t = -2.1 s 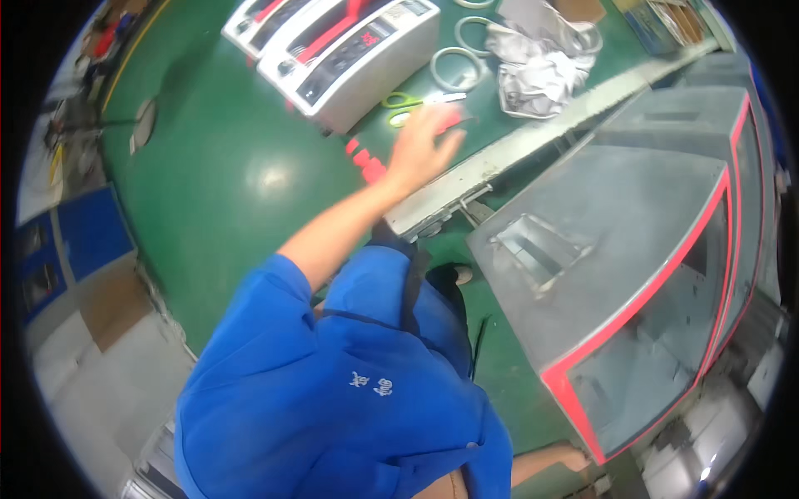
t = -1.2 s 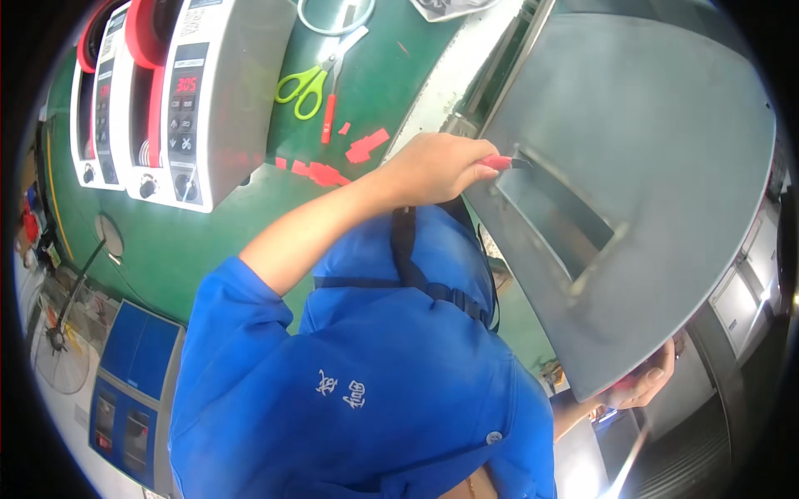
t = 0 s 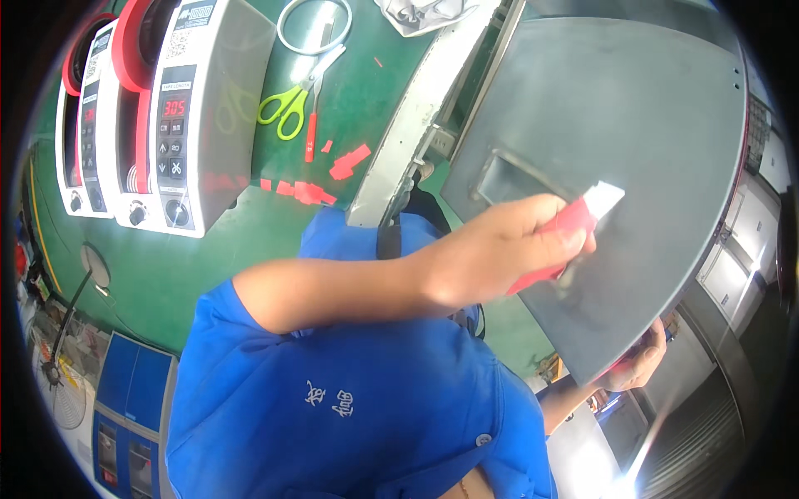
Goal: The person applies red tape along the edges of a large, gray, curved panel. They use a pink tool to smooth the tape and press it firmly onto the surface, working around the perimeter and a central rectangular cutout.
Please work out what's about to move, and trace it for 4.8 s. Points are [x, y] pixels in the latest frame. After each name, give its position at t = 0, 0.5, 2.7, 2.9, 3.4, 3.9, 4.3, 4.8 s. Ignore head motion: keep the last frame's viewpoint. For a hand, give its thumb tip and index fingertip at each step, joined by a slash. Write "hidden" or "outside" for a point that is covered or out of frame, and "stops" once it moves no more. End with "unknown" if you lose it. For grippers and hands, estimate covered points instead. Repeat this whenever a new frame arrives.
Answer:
pink utility knife: [564, 232] [537, 252] hidden hidden hidden hidden hidden hidden
left hand: [581, 232]/[587, 238] [537, 264]/[534, 257] [546, 246]/[546, 236] [562, 222]/[563, 211] [553, 242]/[552, 232] [547, 235]/[548, 228] [557, 211]/[561, 207] [555, 223]/[559, 219]
right hand: [654, 353]/[653, 313] [655, 348]/[654, 309] [656, 347]/[653, 308] [656, 343]/[649, 305] [657, 343]/[653, 303] [656, 340]/[649, 302] stops

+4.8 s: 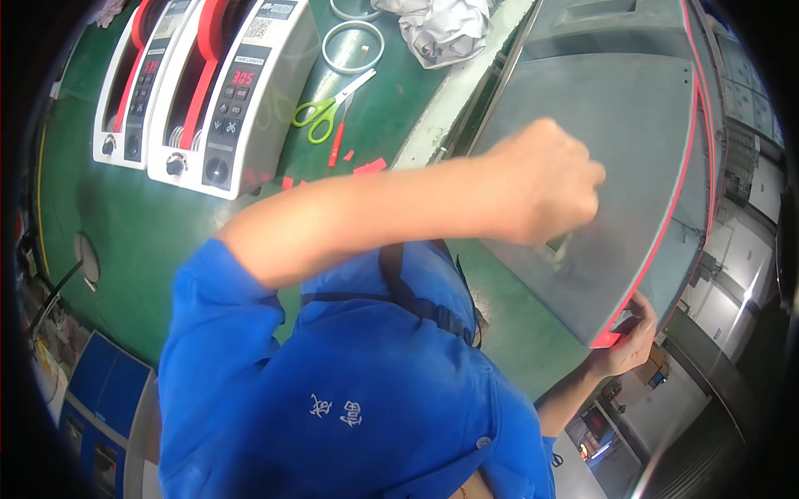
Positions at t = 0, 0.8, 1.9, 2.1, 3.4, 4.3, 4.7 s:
left hand: [544, 208]/[547, 203] [538, 225]/[539, 219] [548, 225]/[547, 211] [548, 223]/[549, 208] [540, 238]/[543, 223] [537, 236]/[540, 220] [551, 191]/[543, 194]
right hand: [648, 322]/[639, 291] [646, 324]/[638, 292] [646, 323]/[637, 290] [646, 324]/[636, 291] [645, 324]/[634, 291] [642, 322]/[631, 293] [633, 315]/[623, 293]

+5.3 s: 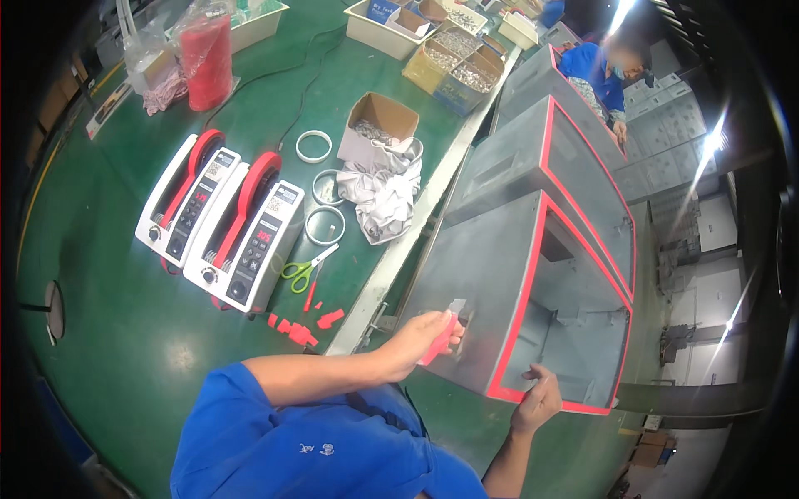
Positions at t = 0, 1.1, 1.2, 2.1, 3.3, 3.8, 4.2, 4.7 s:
pink utility knife: [441, 334] [458, 335] [460, 325] hidden [445, 333] [449, 335] [443, 325] [443, 328]
left hand: [449, 309]/[462, 325] [451, 337]/[451, 327] [455, 332]/[455, 321] [447, 327]/[446, 322] [454, 327]/[445, 346] [459, 331]/[451, 343] [459, 320]/[450, 332] [452, 323]/[445, 334]

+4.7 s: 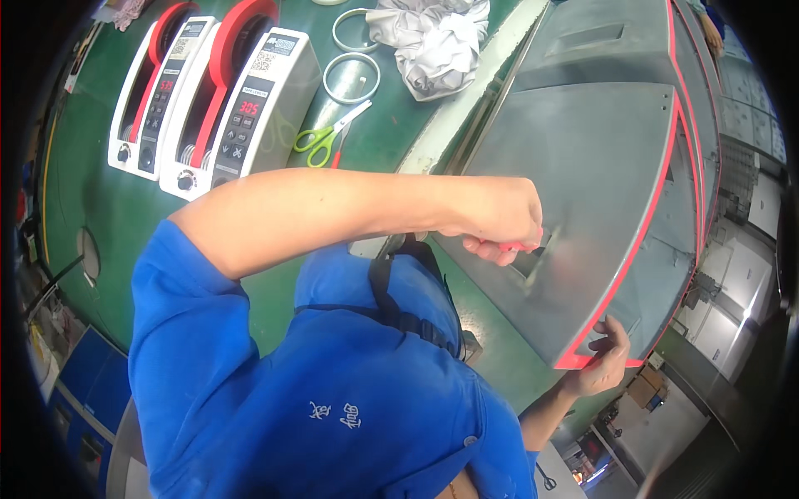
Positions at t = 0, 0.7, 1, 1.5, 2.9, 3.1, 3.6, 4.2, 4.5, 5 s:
pink utility knife: [512, 246] [499, 276] [508, 249] [502, 236] [520, 259] [526, 256] [540, 250] [534, 262] [530, 269] [528, 265]
left hand: [526, 242]/[514, 255] [524, 274]/[504, 281] [525, 257]/[513, 265] [520, 222]/[515, 240] [500, 253]/[494, 242] [517, 254]/[506, 237] [524, 256]/[515, 240] [526, 261]/[521, 243] [520, 263]/[517, 246] [519, 259]/[520, 240]

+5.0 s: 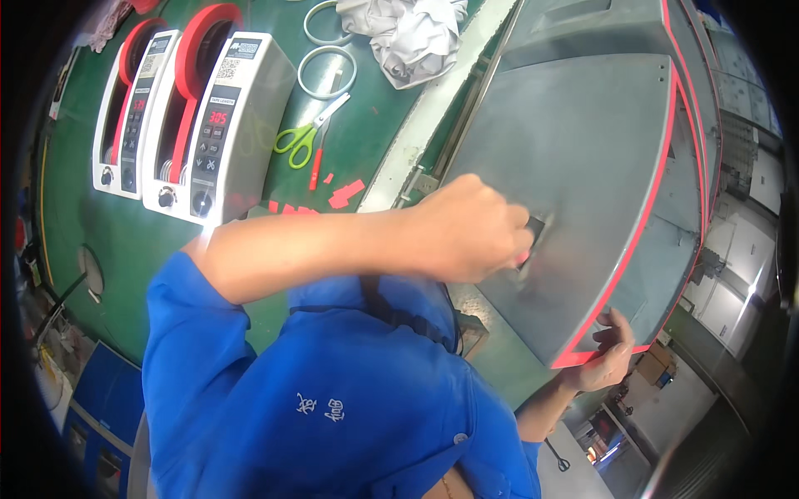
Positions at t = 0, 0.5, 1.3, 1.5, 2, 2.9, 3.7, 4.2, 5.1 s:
pink utility knife: [522, 258] [508, 242] [512, 232] [497, 247] [512, 270] [506, 219] [504, 270] [469, 277] [478, 296]
left hand: [512, 251]/[511, 232] [541, 207]/[542, 231] [518, 223]/[514, 249] [516, 226]/[497, 257] [517, 249]/[491, 272] [513, 207]/[493, 230] [502, 263]/[515, 261] [500, 258]/[488, 280] [509, 263]/[489, 289]
right hand: [623, 344]/[614, 310] [626, 341]/[616, 307] [624, 341]/[614, 307] [625, 341]/[613, 308] [624, 344]/[614, 309] [624, 343]/[613, 310] [624, 344]/[613, 310] [619, 353]/[606, 322] [619, 352]/[600, 321]

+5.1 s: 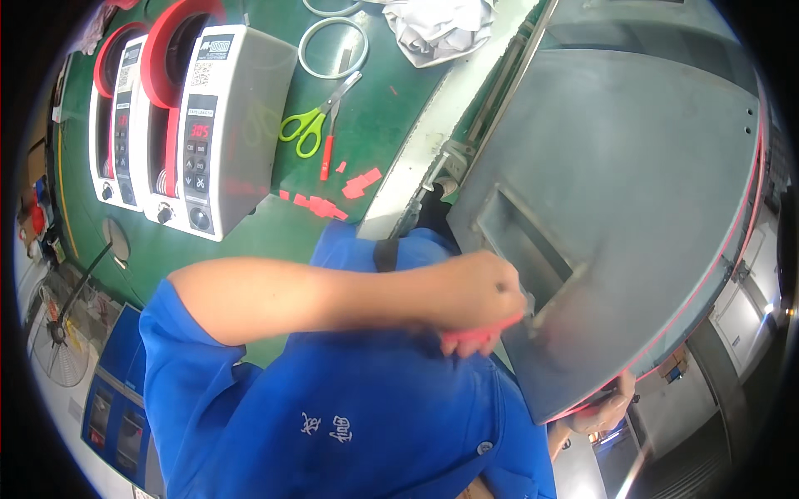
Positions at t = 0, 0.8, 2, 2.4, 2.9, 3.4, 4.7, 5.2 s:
pink utility knife: [487, 328] [507, 326] [513, 281] [527, 314] [528, 294] [518, 307] [534, 289] [551, 285]
left hand: [526, 299]/[501, 319] [519, 310]/[495, 324] [518, 260]/[516, 275] [527, 303]/[524, 302] [553, 242]/[559, 272] [544, 267]/[548, 284] [551, 282]/[519, 303] [538, 286]/[508, 305]

